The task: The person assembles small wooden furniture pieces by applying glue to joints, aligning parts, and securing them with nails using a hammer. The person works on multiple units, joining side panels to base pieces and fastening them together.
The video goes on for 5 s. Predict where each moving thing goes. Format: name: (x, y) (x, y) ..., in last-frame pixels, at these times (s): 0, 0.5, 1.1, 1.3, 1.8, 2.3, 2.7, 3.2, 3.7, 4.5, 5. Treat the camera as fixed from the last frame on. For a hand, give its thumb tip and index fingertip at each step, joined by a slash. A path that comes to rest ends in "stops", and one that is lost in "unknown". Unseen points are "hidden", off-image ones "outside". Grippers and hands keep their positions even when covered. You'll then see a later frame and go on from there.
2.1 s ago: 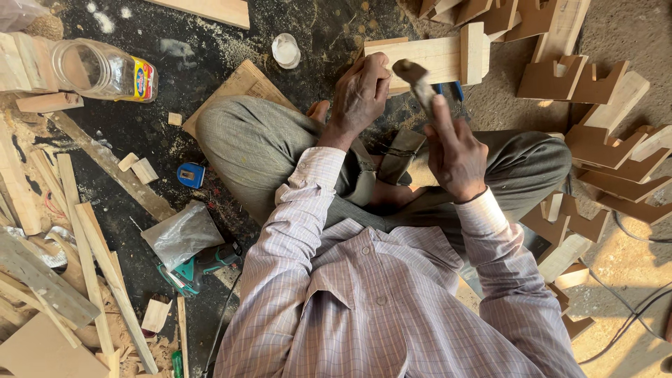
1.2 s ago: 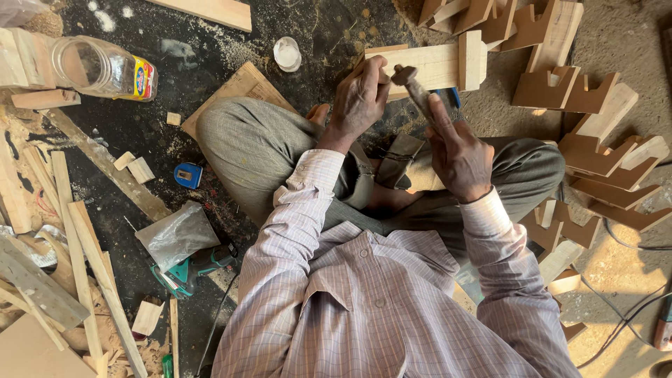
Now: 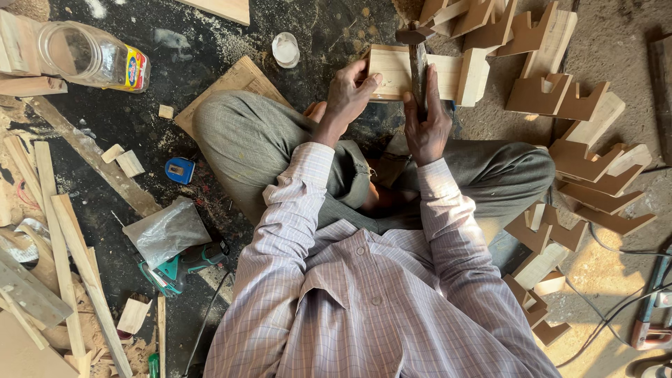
hammer with wooden handle: (418, 65) (467, 100) (414, 98) (478, 106) (448, 102) (410, 97) (442, 95) (416, 94) (450, 85) (453, 95) (466, 112)
wooden stand with notched side panels: (422, 76) (419, 73) (422, 71) (420, 73) (420, 72) (426, 71) (419, 64) (421, 68) (419, 69) (417, 68) (406, 60)
left hand: (382, 72)/(372, 62) (378, 76)/(372, 71) (377, 77)/(371, 72) (376, 77)/(371, 69) (378, 76)/(374, 70) (380, 76)/(375, 68) (375, 70)/(369, 61) (374, 73)/(369, 63) (373, 76)/(370, 65) (374, 71)/(369, 59) (364, 67)/(360, 56)
right hand: (407, 96)/(436, 67) (447, 124)/(478, 97) (422, 135)/(433, 103) (457, 134)/(492, 108) (427, 133)/(444, 103) (418, 134)/(428, 104) (438, 127)/(460, 98) (421, 129)/(439, 98) (443, 120)/(468, 91) (432, 118)/(454, 88) (440, 145)/(476, 121)

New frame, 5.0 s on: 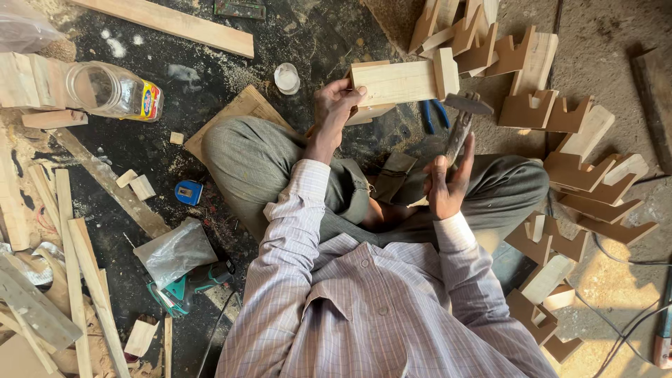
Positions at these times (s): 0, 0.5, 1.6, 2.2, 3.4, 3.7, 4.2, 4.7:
hammer with wooden handle: (461, 128) (420, 132) (434, 156) (434, 156) (413, 131) (417, 132) (407, 137) (406, 137)
wooden stand with notched side panels: (402, 83) (353, 36) (356, 93) (348, 87) (340, 88) stops
left hand: (363, 90)/(359, 81) (302, 66)/(308, 56) (327, 60)/(330, 65) (334, 69)/(306, 64) (196, 218)/(186, 215) (191, 216)/(187, 211) (198, 213)/(183, 202) (198, 209)/(193, 200)
right hand: (438, 160)/(472, 137) (411, 147)/(431, 114) (370, 118)/(383, 94) (366, 117)/(378, 90) (412, 145)/(417, 130) (419, 148)/(422, 133) (405, 141)/(406, 127) (403, 140)/(404, 126)

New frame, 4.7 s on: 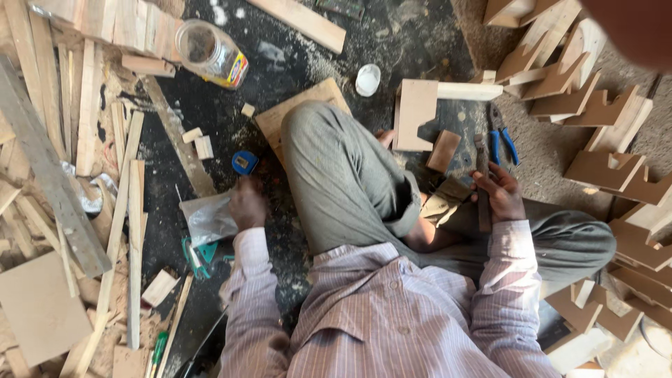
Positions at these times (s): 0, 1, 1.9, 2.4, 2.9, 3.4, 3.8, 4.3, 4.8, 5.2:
hammer with wooden handle: (482, 173) (477, 164) (486, 145) (482, 97) (457, 79) (448, 76) (454, 80) (460, 78) (447, 86) (456, 85)
wooden stand with notched side panels: (427, 107) (431, 106) (435, 101) (440, 93) (431, 91) stops
left hand: (254, 189)/(252, 179) (424, 85)/(426, 83) (426, 83)/(429, 82) (425, 80)/(428, 65) (423, 75)/(420, 59) (422, 71)/(419, 54) (420, 92)/(418, 57) (423, 99)/(418, 76) (423, 93)/(419, 73) (423, 93)/(407, 67)
right hand: (478, 175)/(480, 161) (475, 166)/(470, 163) (488, 161)/(489, 144) (472, 127)/(499, 97) (446, 114)/(464, 81) (442, 113)/(457, 79) (446, 116)/(464, 82) (451, 116)/(471, 84) (443, 119)/(454, 88) (447, 120)/(468, 88)

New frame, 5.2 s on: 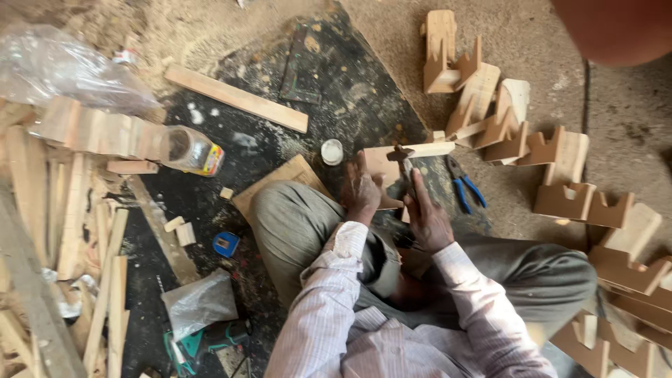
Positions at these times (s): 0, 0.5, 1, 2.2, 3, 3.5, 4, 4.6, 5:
hammer with wooden handle: (406, 170) (405, 168) (410, 165) (430, 167) (418, 166) (402, 157) (409, 164) (397, 164) (458, 185)
left hand: (383, 174)/(364, 152) (379, 173)/(363, 151) (379, 172)/(362, 154) (379, 168)/(363, 152) (377, 171)/(363, 152) (380, 170)/(362, 151) (374, 173)/(364, 153) (376, 170)/(358, 153) (391, 183)/(380, 139)
right hand: (408, 199)/(419, 170) (406, 193)/(417, 164) (409, 189)/(422, 160) (417, 191)/(434, 166) (413, 188)/(427, 163) (403, 189)/(408, 160) (410, 190)/(419, 163) (406, 192)/(406, 165) (448, 202)/(468, 181)

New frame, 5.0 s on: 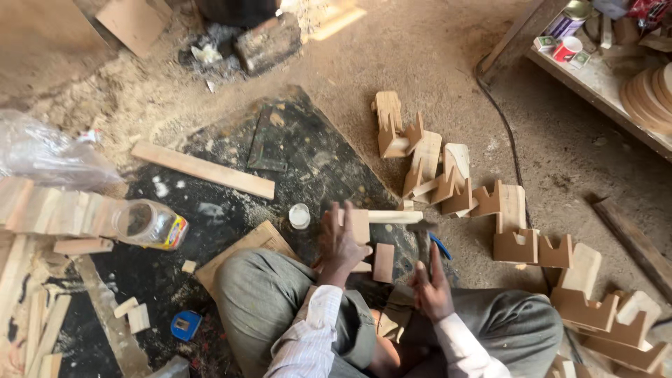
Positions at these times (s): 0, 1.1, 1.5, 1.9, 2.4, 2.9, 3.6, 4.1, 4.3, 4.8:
hammer with wooden handle: (424, 247) hidden hidden hidden (409, 254) (413, 242) (421, 247) (421, 250) (423, 246) hidden
wooden stand with notched side panels: (362, 230) (375, 243) (377, 254) (354, 241) (287, 125) (281, 121) stops
wooden stand with notched side panels: (396, 127) (396, 127) (396, 127) (396, 127) (396, 127) (396, 127) (378, 143) (357, 201) stops
left hand: (360, 250)/(345, 207) (355, 295)/(341, 246) (361, 325)/(344, 255) (338, 265)/(333, 259) (295, 122)/(287, 120) (356, 110)/(343, 91) (377, 158)/(386, 152) (387, 238)/(371, 224) (382, 217)/(371, 222) (386, 216)/(371, 219)
right hand: (417, 264)/(433, 242) (409, 354)/(395, 240) (426, 317)/(401, 247) (401, 260)/(395, 234) (424, 266)/(420, 254) (430, 250)/(421, 235) (436, 254)/(425, 244) (404, 244)/(403, 236) (393, 257)/(404, 237) (396, 242)/(414, 217)

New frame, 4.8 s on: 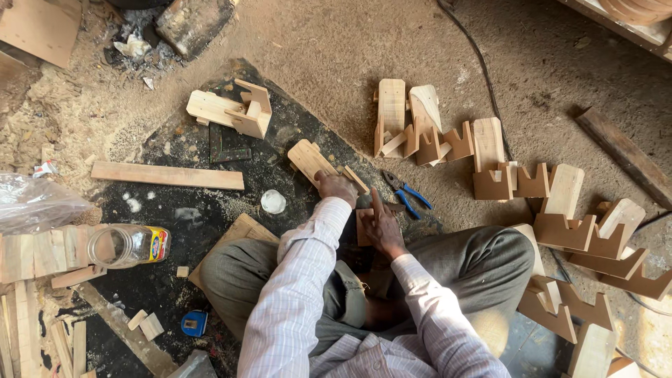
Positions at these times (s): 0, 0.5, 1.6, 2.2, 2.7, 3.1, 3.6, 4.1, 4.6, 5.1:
pale square wooden block: hidden hidden (356, 206) (190, 171) (168, 172) (171, 167) (176, 168) stops
left hand: (349, 189)/(336, 194) (343, 200)/(336, 198) (348, 213)/(356, 199) (196, 181)/(182, 164) (170, 179)/(164, 165) (173, 174)/(168, 162) (179, 175)/(175, 163) stops
right hand: (360, 213)/(374, 184) (356, 200)/(358, 198) (360, 192)/(351, 183) (344, 191)/(349, 183) (248, 216)/(239, 197) (245, 205)/(242, 195) (247, 206)/(247, 192) (246, 206)/(242, 191) stops

